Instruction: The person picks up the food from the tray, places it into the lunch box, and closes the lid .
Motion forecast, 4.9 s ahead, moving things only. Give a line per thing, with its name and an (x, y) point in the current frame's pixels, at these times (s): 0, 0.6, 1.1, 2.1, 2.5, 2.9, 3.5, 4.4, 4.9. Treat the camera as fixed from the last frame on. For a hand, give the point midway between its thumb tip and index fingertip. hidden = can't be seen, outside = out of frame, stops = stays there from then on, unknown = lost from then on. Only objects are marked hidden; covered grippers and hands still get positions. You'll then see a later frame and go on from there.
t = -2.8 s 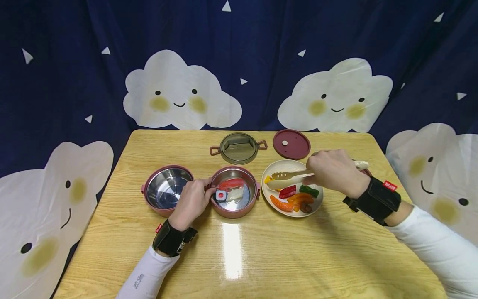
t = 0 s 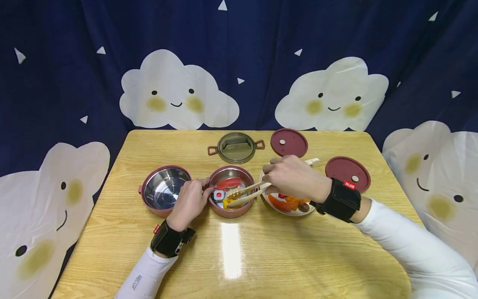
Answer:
cream serving tongs: (258, 189) (256, 189) (262, 182) (307, 167) (316, 169) (320, 174) (316, 178) stops
right hand: (270, 191) (269, 192) (276, 184) (316, 170) (327, 172) (329, 180) (325, 183) (331, 184) (327, 186)

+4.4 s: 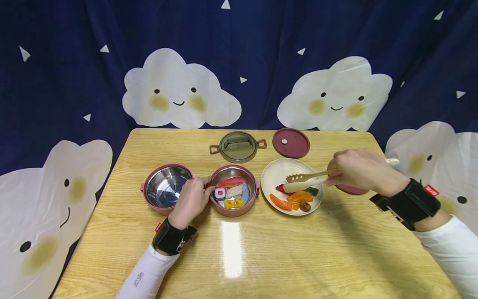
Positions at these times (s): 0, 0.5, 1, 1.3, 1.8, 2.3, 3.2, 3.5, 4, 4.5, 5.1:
cream serving tongs: (321, 177) (319, 178) (315, 177) (314, 176) (313, 177) (313, 170) (311, 174) (312, 176) (310, 175) (307, 162) (283, 165)
dark red toy food piece: (281, 188) (280, 188) (278, 187) (276, 188) (275, 188) (275, 181) (277, 188) (277, 188) (277, 187) (271, 171) (248, 178)
right hand: (333, 184) (329, 186) (327, 183) (324, 183) (323, 183) (324, 174) (321, 182) (322, 183) (321, 180) (319, 164) (294, 167)

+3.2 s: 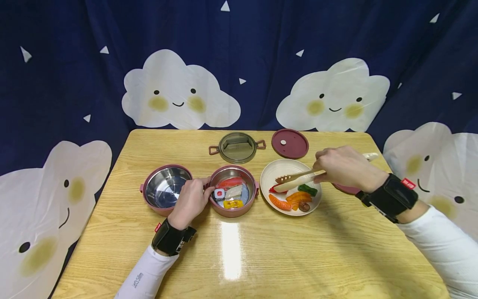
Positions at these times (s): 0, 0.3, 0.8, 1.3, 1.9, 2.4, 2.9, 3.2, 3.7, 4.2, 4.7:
cream serving tongs: (309, 174) (311, 176) (309, 175) (305, 163) (282, 166) (266, 175) (265, 176) (267, 175) (288, 166) (310, 171) (322, 185)
dark red toy food piece: (275, 189) (275, 189) (276, 187) (270, 172) (248, 179) (241, 190) (240, 194) stops
left hand: (216, 184) (217, 184) (217, 184) (216, 183) (216, 183) (216, 183) (216, 183) (216, 183) (215, 182) (184, 175) (140, 174)
right hand: (320, 182) (320, 183) (320, 181) (317, 165) (293, 167) (279, 177) (277, 178) (280, 177) (297, 169) (319, 176) (330, 192)

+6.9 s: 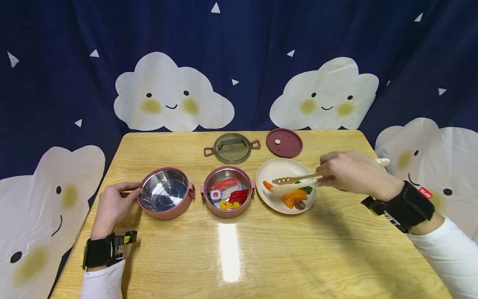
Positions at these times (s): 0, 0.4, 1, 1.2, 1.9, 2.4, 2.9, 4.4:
cream serving tongs: (311, 179) (297, 165) (251, 165) (238, 166) (193, 174) (186, 175) (183, 176) (194, 166)
orange toy salmon slice: (269, 186) (252, 173) (209, 175) (194, 180) (158, 190) (157, 191) (159, 191) (167, 184)
right hand: (320, 184) (305, 169) (262, 167) (246, 169) (206, 175) (198, 176) (194, 176) (206, 167)

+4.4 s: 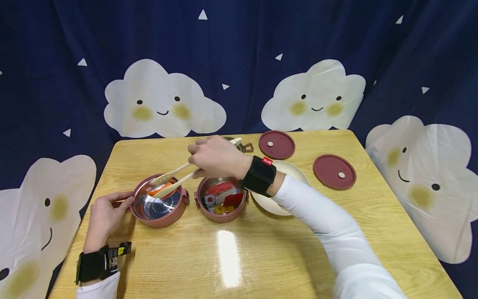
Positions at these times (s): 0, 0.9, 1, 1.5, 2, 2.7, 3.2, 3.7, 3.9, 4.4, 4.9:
cream serving tongs: (187, 171) (245, 163) (252, 163) (291, 164) (311, 171) (321, 179) (316, 179) (310, 177) (311, 179) stops
orange-brown toy chicken wing: (285, 198) (285, 198) (285, 198) (285, 198) (285, 198) (285, 198) (280, 197) (275, 196) stops
right hand: (199, 172) (254, 163) (262, 164) (299, 167) (322, 174) (328, 182) (323, 181) (317, 180) (318, 181) (318, 182) (321, 186)

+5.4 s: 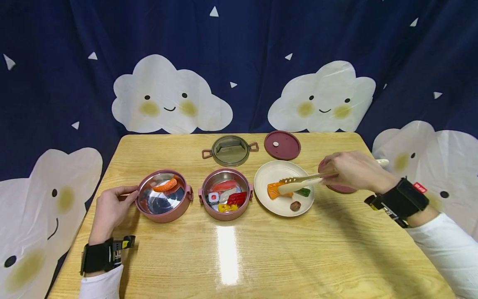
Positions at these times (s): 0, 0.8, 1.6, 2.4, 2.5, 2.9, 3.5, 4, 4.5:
cream serving tongs: (314, 179) (304, 154) (246, 154) (200, 169) (197, 172) (190, 177) (186, 181) (182, 180) (187, 176)
orange-brown toy chicken wing: (278, 190) (259, 163) (204, 169) (162, 192) (161, 195) (160, 201) (159, 203) (156, 201) (161, 200)
right hand: (324, 183) (313, 158) (256, 157) (212, 170) (210, 172) (202, 179) (198, 182) (193, 180) (197, 177)

